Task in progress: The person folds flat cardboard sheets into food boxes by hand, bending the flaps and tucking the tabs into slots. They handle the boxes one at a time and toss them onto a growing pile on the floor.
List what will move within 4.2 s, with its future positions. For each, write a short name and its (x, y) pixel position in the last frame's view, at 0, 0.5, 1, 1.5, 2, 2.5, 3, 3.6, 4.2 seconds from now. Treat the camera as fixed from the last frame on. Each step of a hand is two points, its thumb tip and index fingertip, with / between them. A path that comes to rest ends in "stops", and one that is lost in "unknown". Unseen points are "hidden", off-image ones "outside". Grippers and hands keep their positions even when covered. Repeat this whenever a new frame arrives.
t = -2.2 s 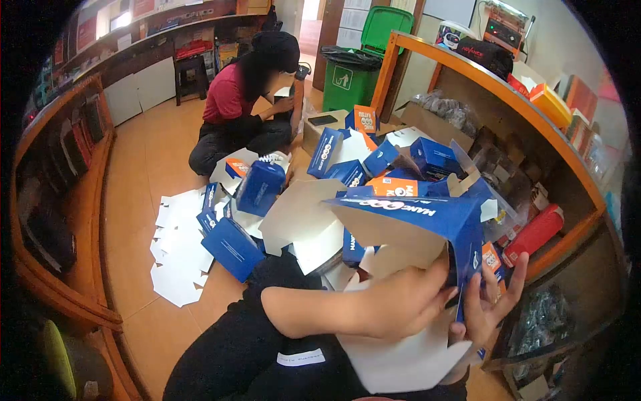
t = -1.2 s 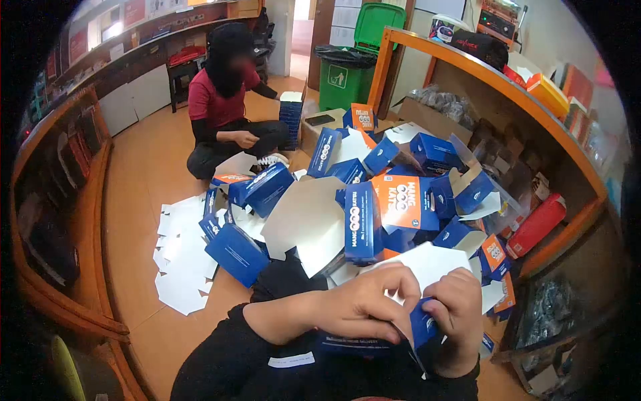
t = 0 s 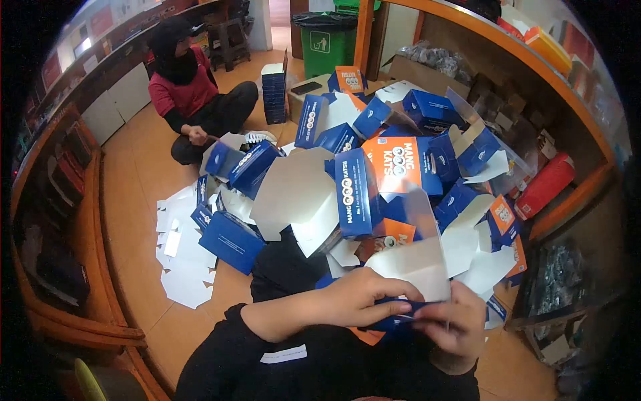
blue and orange cardboard food box: (406, 276) (415, 286) (377, 225) (367, 266) (410, 149) (406, 163) stops
blue and orange cardboard food box: (187, 251) (187, 251) (187, 251) (187, 251) (187, 251) (187, 251) (184, 246) (181, 244) (301, 130)
left hand: (408, 306)/(415, 299) (404, 309)/(418, 307) (400, 280)/(391, 236) (395, 287)/(403, 256) (261, 256)/(268, 251) (215, 271)/(201, 265) (204, 258)/(203, 261) (159, 245)/(157, 248) (245, 196)/(250, 195)
right hand: (419, 334)/(428, 316) (415, 337)/(415, 310) (402, 316)/(414, 284) (404, 292)/(409, 253) (404, 173)/(406, 154) (403, 216)/(397, 207) (451, 218)/(444, 209) (467, 231)/(464, 224) (427, 254)/(451, 218)

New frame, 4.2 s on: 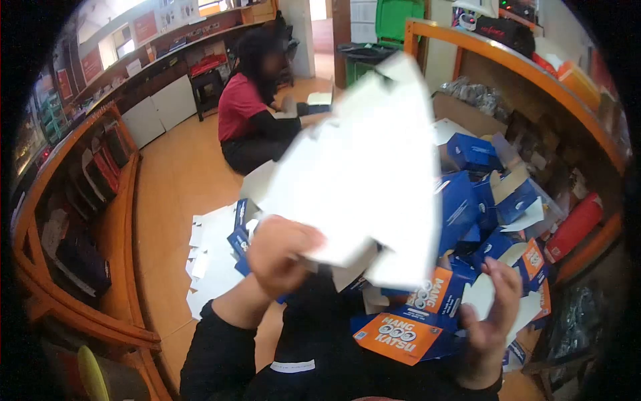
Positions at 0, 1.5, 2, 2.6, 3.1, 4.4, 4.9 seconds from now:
blue and orange cardboard food box: (361, 180) (529, 305) (472, 305) (391, 287) (418, 341) (423, 316) (414, 274)
left hand: (304, 242)/(310, 243) (523, 326)/(540, 270) (485, 341)/(499, 305) (371, 256)/(383, 220) (419, 382)/(442, 347) (407, 337)/(423, 329) (372, 310)/(374, 264)
right hand: (465, 308)/(491, 277) (480, 370)/(563, 327) (494, 370)/(514, 316) (443, 373)/(459, 355) (428, 336)/(435, 328) (430, 346)/(440, 335) (404, 376)/(411, 360)

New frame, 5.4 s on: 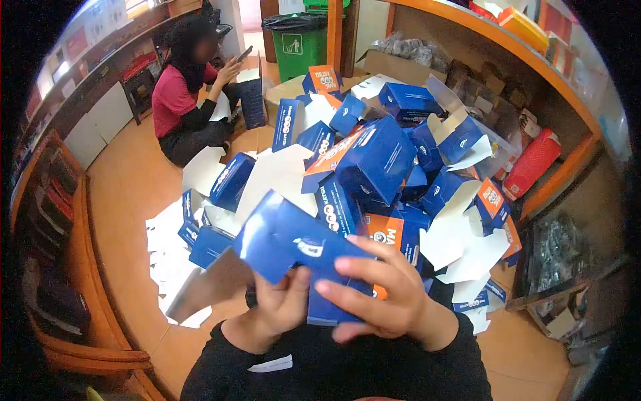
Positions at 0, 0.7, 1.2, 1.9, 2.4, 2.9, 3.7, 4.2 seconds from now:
blue and orange cardboard food box: (295, 256) (389, 94) (365, 123) (379, 128) (379, 128) (379, 128) (317, 153) (411, 155)
blue and orange cardboard food box: (175, 261) (175, 261) (175, 261) (198, 295) (194, 287) (184, 271) (180, 275) (180, 275)
left hand: (302, 267)/(291, 235) (225, 279)/(228, 266) (207, 277)/(194, 273) (183, 277)/(182, 282) (172, 277)/(169, 273) (179, 241)/(178, 237) (354, 205)/(348, 166) (378, 193)/(390, 183)
right hand: (335, 330)/(324, 287) (372, 129)/(384, 94) (379, 154)/(367, 141) (444, 208)/(443, 194) (467, 227)/(467, 220) (393, 157)/(386, 118) (354, 211)/(378, 156) (428, 203)/(438, 164)

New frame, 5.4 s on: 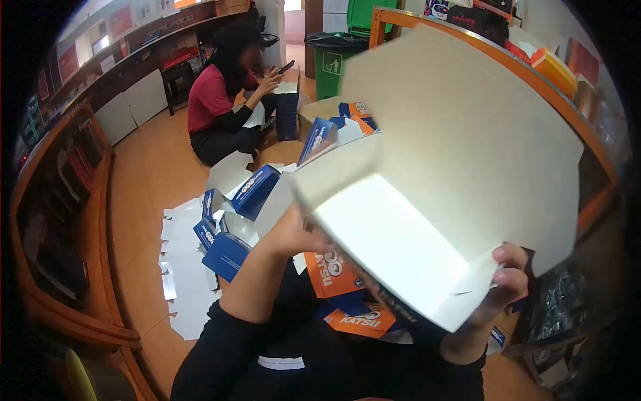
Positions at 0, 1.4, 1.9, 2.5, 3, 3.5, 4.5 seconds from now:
blue and orange cardboard food box: (431, 206) (417, 155) (415, 170) stops
blue and orange cardboard food box: (190, 269) (190, 269) (190, 269) (189, 270) (171, 239) (261, 154) (459, 296)
left hand: (334, 252)/(327, 168) (198, 254)/(185, 247) (219, 278)/(211, 274) (173, 266)/(172, 272) (157, 227)/(155, 223) (203, 216)/(208, 207) (450, 294)/(471, 281)
right hand: (446, 281)/(487, 272) (415, 192)/(424, 163) (477, 244)/(486, 223) (499, 270)/(503, 255) (511, 298)/(515, 286) (469, 298)/(485, 272) (470, 354)/(503, 328)

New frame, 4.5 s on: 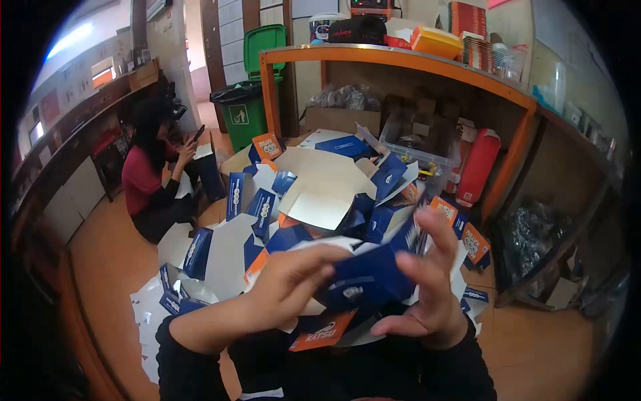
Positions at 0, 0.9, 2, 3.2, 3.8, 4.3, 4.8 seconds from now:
blue and orange cardboard food box: (361, 273) (284, 264) (309, 294) (295, 280) (247, 258) (327, 270) (316, 259)
left hand: (328, 271)/(345, 256) (342, 297)/(339, 256) (327, 345)/(328, 301) (298, 319)/(308, 319) (265, 281)/(259, 257) (338, 269)/(333, 241) (318, 274)/(302, 245)
right hand: (367, 313)/(371, 279) (340, 307)/(345, 245) (318, 329)/(310, 320) (323, 337)/(315, 327) (321, 345)/(307, 333) (374, 372)/(377, 329) (327, 328)/(334, 290)

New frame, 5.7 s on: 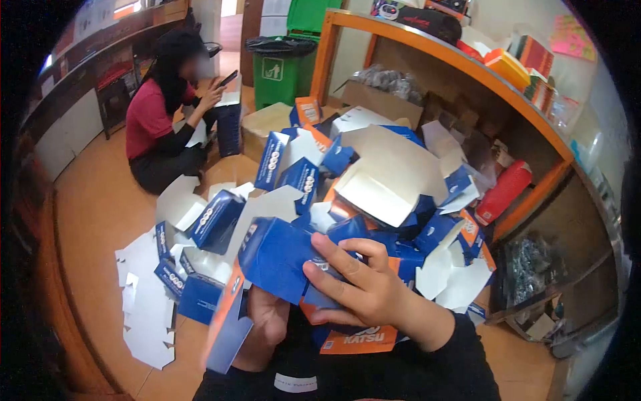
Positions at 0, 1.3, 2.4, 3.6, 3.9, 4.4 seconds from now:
blue and orange cardboard food box: (280, 276) (325, 179) stops
blue and orange cardboard food box: (147, 301) (146, 305) (136, 318) (83, 270) (123, 212) (360, 288)
left hand: (283, 308)/(281, 246) (171, 319)/(170, 318) (148, 340)/(148, 343) (127, 297)/(121, 299) (244, 314)/(225, 317) (350, 326)/(355, 320)
right hand: (319, 309)/(307, 265) (393, 312)/(374, 306) (521, 264)/(484, 255) (558, 256)/(513, 300) (433, 339)/(449, 293) (402, 359)/(406, 351)

